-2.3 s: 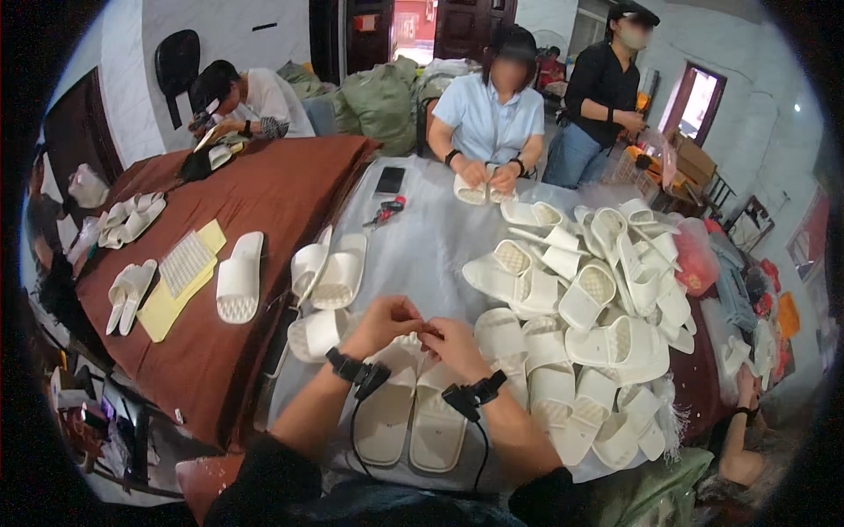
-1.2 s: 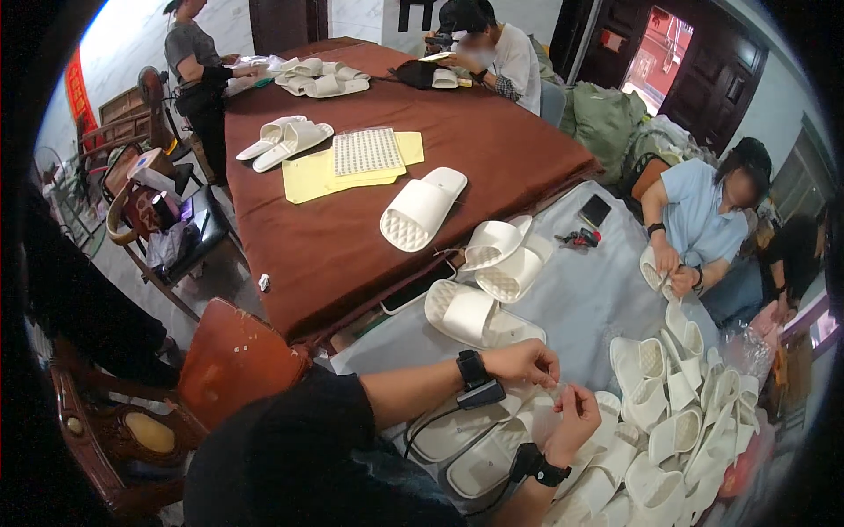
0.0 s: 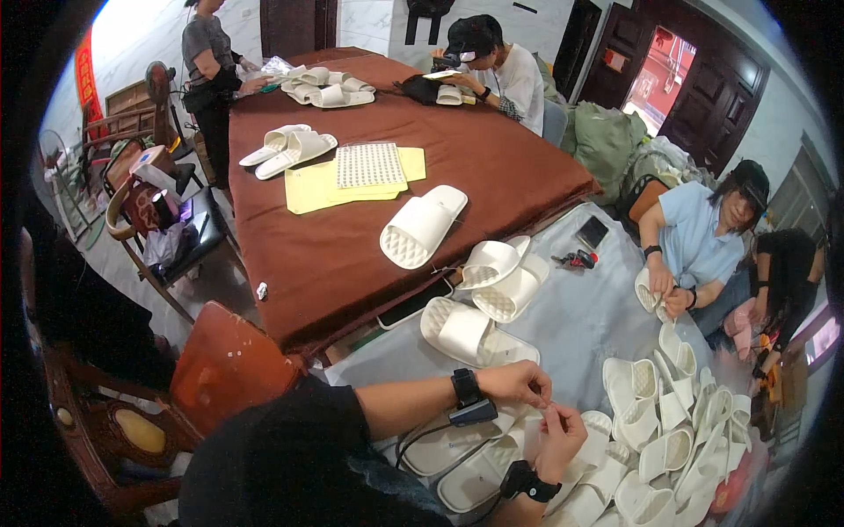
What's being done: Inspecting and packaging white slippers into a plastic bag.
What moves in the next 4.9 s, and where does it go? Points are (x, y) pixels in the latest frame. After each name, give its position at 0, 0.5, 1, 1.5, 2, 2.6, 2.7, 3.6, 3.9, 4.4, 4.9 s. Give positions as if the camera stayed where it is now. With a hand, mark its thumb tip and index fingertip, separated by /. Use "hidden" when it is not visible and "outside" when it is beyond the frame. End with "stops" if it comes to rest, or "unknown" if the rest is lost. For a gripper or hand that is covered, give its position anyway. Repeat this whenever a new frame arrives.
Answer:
left hand: (544, 408)/(541, 405) (543, 407)/(541, 404) (542, 407)/(540, 405) (544, 405)/(540, 402) (541, 407)/(539, 403) (529, 402)/(532, 400) (526, 401)/(528, 399) (534, 398)/(536, 396) (541, 407)/(544, 403) (543, 407)/(543, 403) (543, 400)/(543, 399)
right hand: (553, 408)/(552, 408) (554, 408)/(554, 407) (551, 409)/(550, 410) (550, 409)/(548, 411) (546, 408)/(545, 409) (539, 406)/(542, 406) (537, 405)/(541, 406) (557, 405)/(574, 400) outside unknown

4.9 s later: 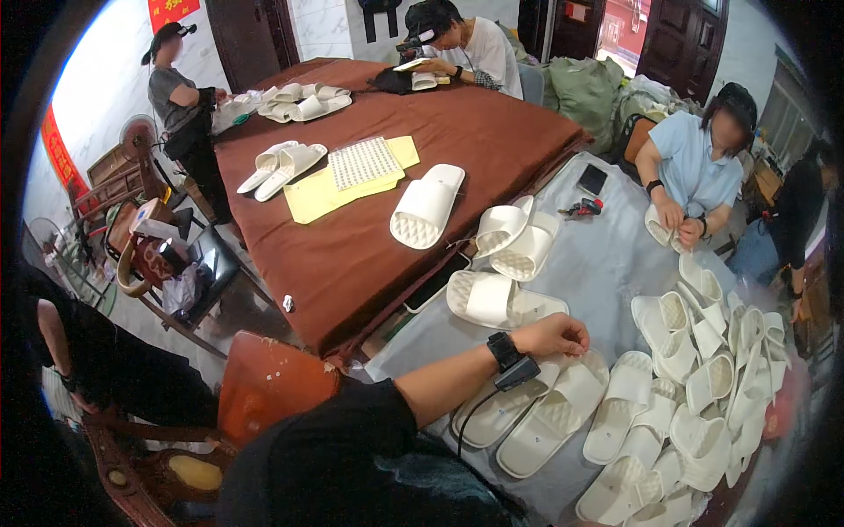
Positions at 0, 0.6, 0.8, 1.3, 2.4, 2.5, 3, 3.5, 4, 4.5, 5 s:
white slipper: (498, 408) (498, 408) (531, 382) (706, 452) hidden hidden hidden hidden hidden hidden hidden
white slipper: (554, 415) (554, 415) (588, 398) (765, 404) hidden hidden hidden hidden hidden hidden hidden
white slipper: (505, 303) (505, 303) (505, 303) (505, 303) (527, 432) (516, 438) (451, 396) (505, 412) (516, 420) (521, 420) (525, 407)
white slipper: (502, 227) (502, 227) (502, 227) (502, 227) (502, 227) (502, 227) (543, 375) (612, 377) (559, 384) (574, 367) (583, 397)
left hand: (583, 354)/(583, 353) (585, 324)/(586, 324) (582, 330)/(585, 328) (518, 321)/(521, 316) (516, 429)/(551, 407) (509, 435)/(545, 415) (453, 386)/(487, 357) (497, 409)/(544, 400) (501, 387)/(521, 362) (520, 413)/(550, 367) (524, 401)/(546, 359)

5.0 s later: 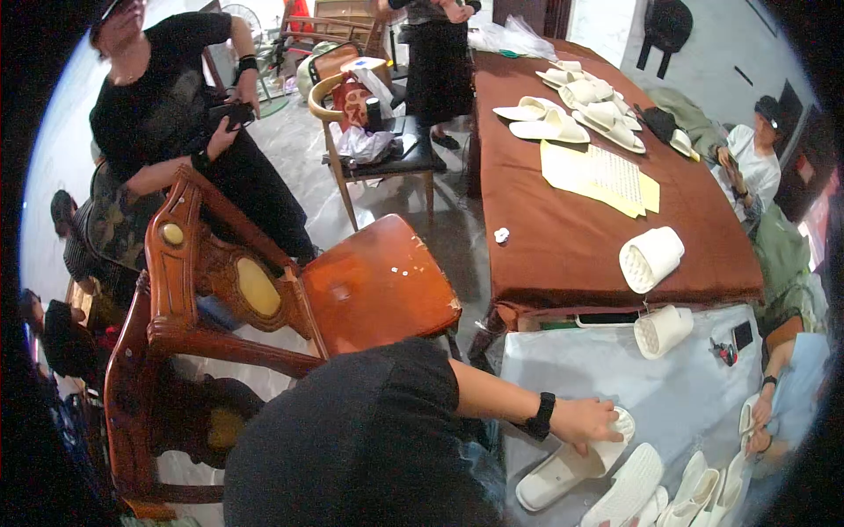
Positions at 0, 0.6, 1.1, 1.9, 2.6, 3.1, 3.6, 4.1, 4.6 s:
white slipper: (576, 461) (572, 449) (580, 436) (584, 445) (595, 448) stops
white slipper: (624, 487) (612, 487) (597, 490) (591, 494) stops
left hand: (576, 456)/(620, 438) (579, 442)/(620, 428) (580, 425)/(620, 411) (582, 432)/(629, 430) (589, 459)/(636, 469) (587, 458)/(634, 468) outside outside outside
right hand: (605, 522)/(634, 516) (568, 513)/(618, 512) (574, 520)/(607, 514) outside outside outside unknown

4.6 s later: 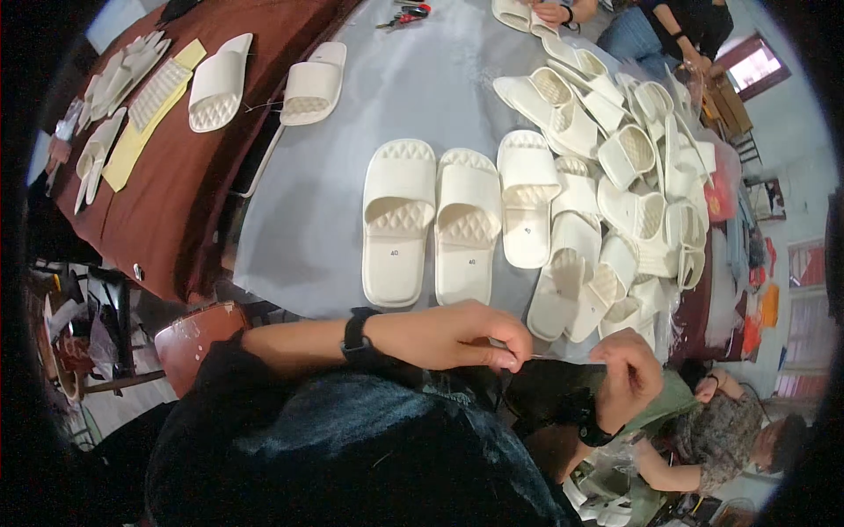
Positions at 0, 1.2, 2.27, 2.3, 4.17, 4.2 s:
thin plastic tie: (561, 356) (453, 328) (428, 289) (428, 290) (383, 150) (384, 149)
left hand: (509, 371)/(512, 369) (404, 322)/(409, 311) (414, 297)/(417, 287) (414, 298)/(417, 288) (385, 153)/(377, 152) (383, 152)/(376, 151)
right hand: (603, 350)/(606, 345) (483, 337)/(492, 330) (434, 307)/(434, 296) (433, 307)/(432, 297) (445, 244)/(455, 241) (444, 245)/(454, 241)

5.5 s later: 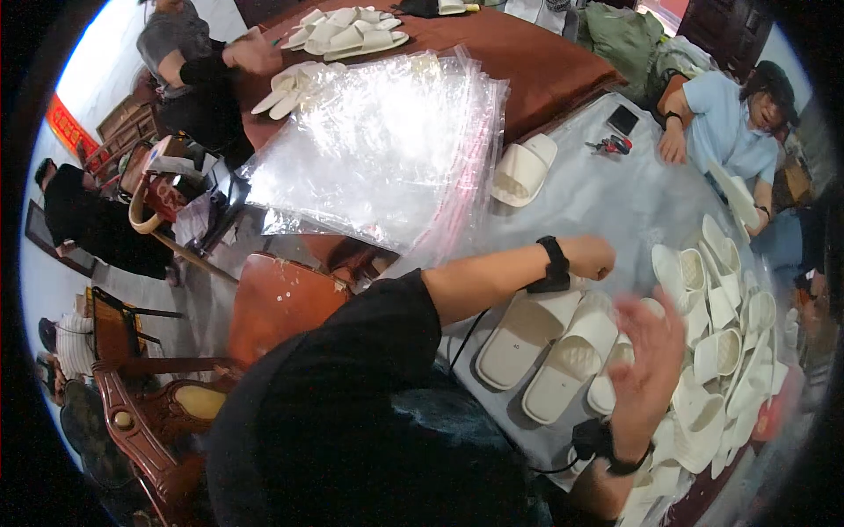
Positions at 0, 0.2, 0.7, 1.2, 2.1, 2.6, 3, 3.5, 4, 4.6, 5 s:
stack of clear plastic bags: (382, 158) (382, 158) (364, 150) (365, 150) (380, 168) (369, 165) (638, 137) (815, 364) (723, 493) (700, 509) outside
left hand: (593, 275)/(599, 277) (593, 273)/(600, 271) (584, 279)/(587, 276) (587, 275)/(590, 273) (569, 291)/(573, 288) (549, 276)/(554, 272) (589, 271)/(592, 271) (561, 255)/(566, 255) (552, 247)/(556, 247) (559, 250)/(559, 251) (591, 268)/(594, 267)
right hand: (606, 357)/(643, 290) (538, 173)/(576, 153) (447, 170)/(455, 163) (436, 171)/(467, 162) (496, 179)/(504, 177) (483, 193)/(488, 178) (756, 173)/(746, 156) unknown

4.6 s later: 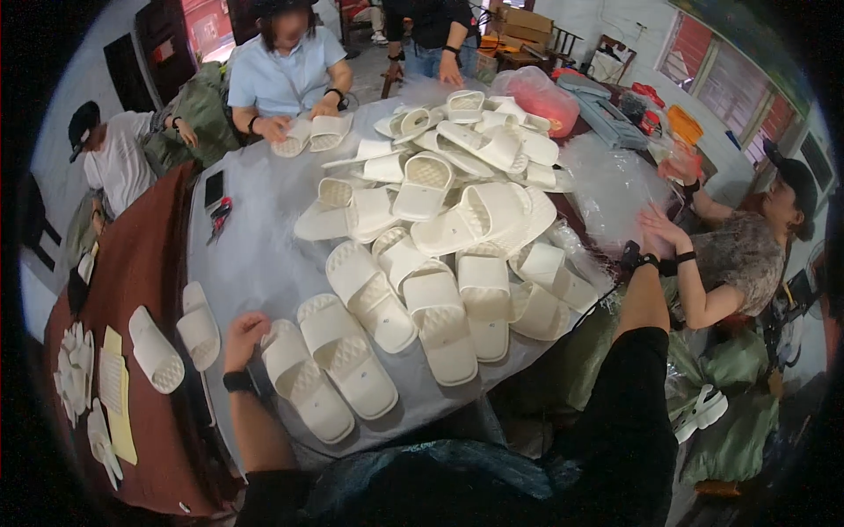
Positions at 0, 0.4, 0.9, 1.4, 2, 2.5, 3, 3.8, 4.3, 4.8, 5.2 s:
stack of clear plastic bags: (613, 191) (651, 178) (492, 248) (492, 248) (492, 248) (492, 248) (492, 248) hidden hidden hidden hidden
left hand: (264, 324)/(265, 324) (283, 302)/(285, 298) (265, 313)/(265, 306) (258, 313)/(255, 298) (263, 319)/(262, 314) (263, 316)/(265, 312) (251, 315)/(253, 316) (264, 314)/(268, 308) (269, 316)/(273, 307) (274, 317)/(279, 312) (272, 319)/(277, 316)
right hand: (647, 234)/(646, 230) (679, 220)/(683, 211) (276, 308)/(269, 293) (272, 303)/(275, 306) (270, 313)/(272, 317) (272, 300)/(274, 304) (276, 290)/(275, 292) (284, 285)/(281, 288) (276, 293)/(280, 297) (275, 300)/(278, 300) (283, 295)/(283, 296)

